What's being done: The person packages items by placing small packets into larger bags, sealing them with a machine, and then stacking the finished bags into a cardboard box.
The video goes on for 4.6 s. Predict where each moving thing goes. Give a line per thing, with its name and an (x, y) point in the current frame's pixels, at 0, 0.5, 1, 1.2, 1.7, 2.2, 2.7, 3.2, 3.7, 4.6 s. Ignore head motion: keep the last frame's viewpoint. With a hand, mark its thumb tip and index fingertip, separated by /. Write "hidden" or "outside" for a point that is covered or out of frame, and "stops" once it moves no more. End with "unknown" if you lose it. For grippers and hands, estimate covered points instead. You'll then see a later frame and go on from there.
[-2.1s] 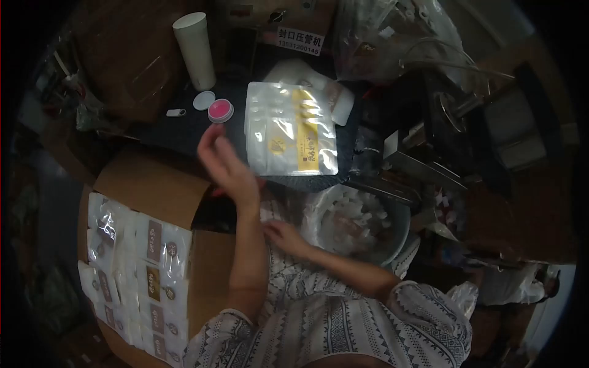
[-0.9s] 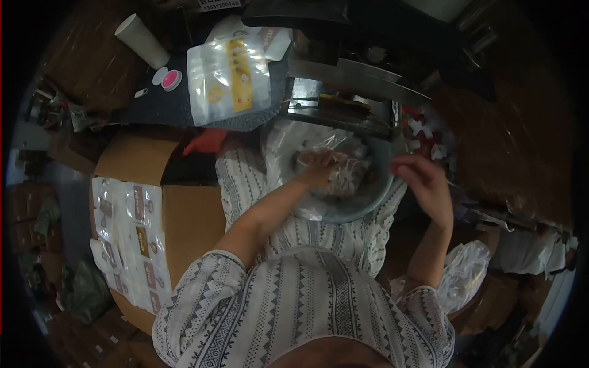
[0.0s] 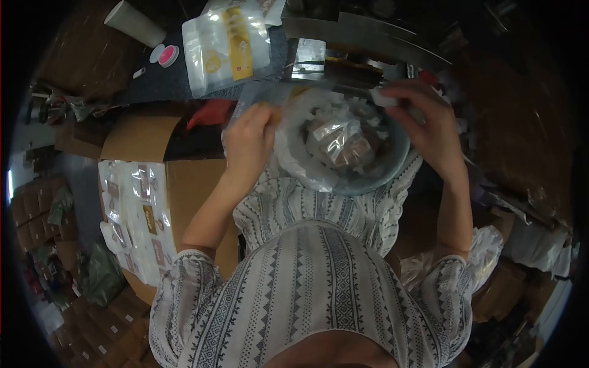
yellow-label pouch: (285, 103) (341, 127) (348, 115) (348, 115) (348, 115) hidden hidden hidden hidden hidden
yellow-label pouch: (228, 57) (228, 57) (228, 57) (236, 78) (274, 100) (312, 135) (321, 131) (347, 127) (348, 113) hidden
yellow-label pouch: hidden hidden hidden (228, 55) (228, 55) (228, 55) (228, 55) (228, 55) (228, 56) (344, 119)
white plastic spout: (382, 97) (359, 79) hidden hidden hidden hidden hidden hidden hidden hidden
white plastic spout: hidden hidden hidden hidden hidden hidden (368, 124) (360, 69) hidden hidden
left hand: (271, 122)/(273, 111) (341, 118)/(339, 122) (290, 62)/(267, 49) (262, 103)/(250, 80) (258, 114)/(259, 103) (294, 140)/(293, 135) (302, 134)/(298, 131) (345, 103)/(347, 103) (261, 82)/(242, 63) (345, 91)/(343, 100)
right hand: (398, 110)/(388, 90) (392, 99)/(389, 78) (431, 101)/(427, 92) (437, 98)/(436, 89) (405, 126)/(403, 119) (337, 172)/(335, 167) (375, 131)/(371, 120) (398, 105)/(400, 83) (441, 106)/(443, 99) (418, 88)/(421, 77)

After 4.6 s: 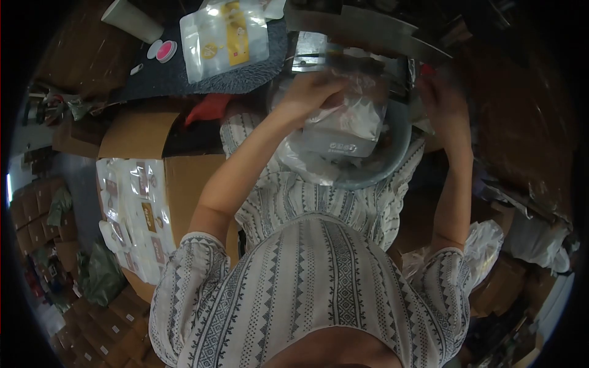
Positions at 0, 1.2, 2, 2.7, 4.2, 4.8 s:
yellow-label pouch: (225, 46) (302, 100) (348, 102) hidden hidden hidden
yellow-label pouch: hidden (226, 45) (227, 45) (337, 112) hidden hidden
yellow-label pouch: hidden hidden hidden (224, 39) (303, 104) (351, 107)
left hand: (346, 85)/(344, 93) (305, 119)/(304, 112) (260, 70)/(241, 54) (321, 121)/(319, 119) (300, 119)/(299, 114) (275, 41)/(255, 27)
right hand: (420, 81)/(422, 70) (358, 106)/(359, 90) (440, 93)/(441, 86) (362, 90)/(361, 76) (344, 105)/(341, 83) (440, 107)/(440, 97)

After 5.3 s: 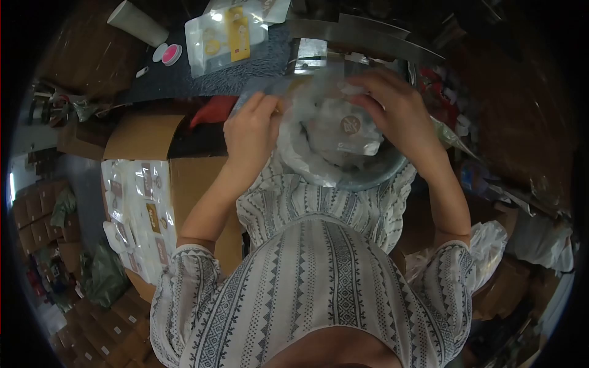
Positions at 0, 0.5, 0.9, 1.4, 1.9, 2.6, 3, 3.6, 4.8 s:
yellow-label pouch: (281, 90) (348, 110) (352, 105) (352, 105) hidden hidden hidden hidden hidden
yellow-label pouch: (227, 42) (227, 42) (231, 44) (297, 93) (347, 109) (349, 106) (349, 106) hidden hidden
yellow-label pouch: hidden hidden hidden (225, 32) (225, 32) (235, 41) (237, 79) (342, 117) hidden
yellow-label pouch: hidden hidden hidden hidden hidden hidden (234, 42) (234, 42) (303, 97)
white plastic spout: hidden hidden hidden hidden hidden hidden hidden (364, 89) (365, 66)
left hand: (277, 110)/(275, 108) (352, 75)/(356, 85) (264, 58)/(242, 45) (294, 112)/(291, 108) (351, 72)/(357, 77) (258, 38)/(237, 21) (267, 98)/(259, 78) (327, 124)/(328, 117) (292, 117)/(294, 110)
right hand: (357, 101)/(357, 82) (416, 87)/(420, 77) (439, 95)/(437, 87) (357, 105)/(366, 91) (406, 89)/(410, 74) (447, 113)/(447, 105) (436, 98)/(438, 88) (364, 96)/(362, 82) (357, 103)/(355, 86)

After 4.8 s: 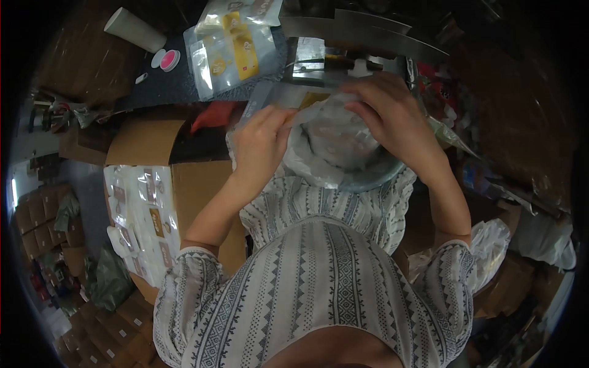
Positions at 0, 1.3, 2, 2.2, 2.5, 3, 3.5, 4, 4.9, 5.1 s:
yellow-label pouch: (299, 101) (348, 118) hidden hidden hidden hidden hidden hidden hidden hidden
yellow-label pouch: (234, 62) (251, 87) (349, 115) (348, 115) (348, 115) hidden hidden hidden hidden hidden
yellow-label pouch: hidden (233, 59) (233, 59) (233, 59) (238, 81) (305, 101) (349, 117) (349, 114) hidden hidden
yellow-label pouch: hidden hidden hidden hidden (229, 51) (229, 51) (229, 51) (234, 79) (349, 119) (348, 112)
left hand: (289, 121)/(291, 115) (250, 100)/(247, 96) (347, 77)/(350, 86) (313, 67)/(308, 69) (263, 100)/(254, 82) (290, 118)/(290, 108) (345, 81)/(348, 89) (257, 95)/(250, 82) (345, 85)/(348, 95) (292, 53)/(282, 53)
right hand: (353, 106)/(350, 89) (407, 100)/(408, 85) (425, 88)/(430, 74) (431, 82)/(435, 70) (438, 93)/(441, 89) (360, 105)/(374, 98) (425, 88)/(429, 75) (436, 100)/(433, 92) (427, 98)/(432, 85) (451, 101)/(459, 95)

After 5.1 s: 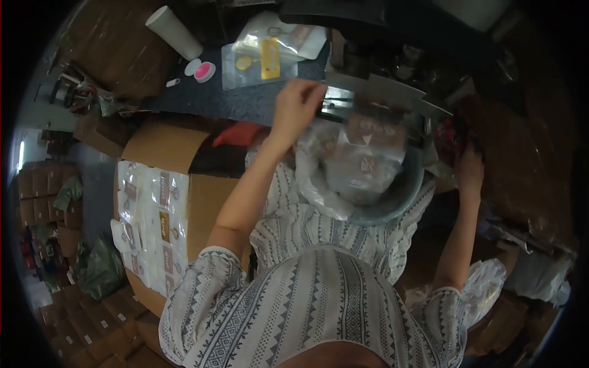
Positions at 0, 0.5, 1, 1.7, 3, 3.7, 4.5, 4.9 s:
yellow-label pouch: (260, 62) (277, 94) (327, 140) (369, 159) hidden hidden hidden hidden
left hand: (325, 89)/(316, 87) (295, 122)/(290, 99) (313, 156)/(315, 149) (367, 125)/(367, 131) (310, 173)/(301, 173) (216, 185)/(225, 193) (365, 209)/(368, 173) (371, 188)/(367, 159)
right hand: (460, 146)/(468, 140) (455, 139)/(456, 131) (381, 155)/(375, 136) (398, 190)/(396, 180) (347, 212)/(346, 212) (413, 176)/(417, 170) (353, 201)/(356, 199) (366, 176)/(368, 174)

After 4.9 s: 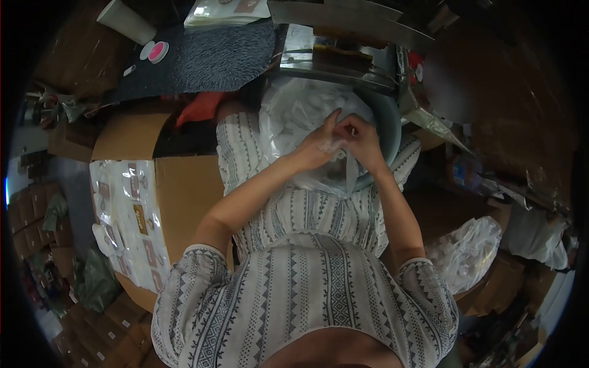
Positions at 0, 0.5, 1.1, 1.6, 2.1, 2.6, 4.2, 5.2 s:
clear plastic bag of pouches: (320, 131) (319, 129) (323, 131) (323, 131) (321, 132) (327, 134) (427, 261) (450, 258)
left hand: (344, 144)/(337, 114) (328, 143)/(340, 137) (314, 134)/(315, 129) (337, 129)/(337, 124) (332, 118)/(332, 111) (328, 139)/(324, 137) (262, 117)/(271, 119) (275, 122)/(281, 124)
right hand: (338, 132)/(340, 130) (340, 115)/(335, 110) (365, 122)/(366, 123) (337, 118)/(338, 122) (345, 105)/(332, 115) (333, 135)/(336, 131) (441, 268)/(444, 264) (392, 137)/(400, 137)

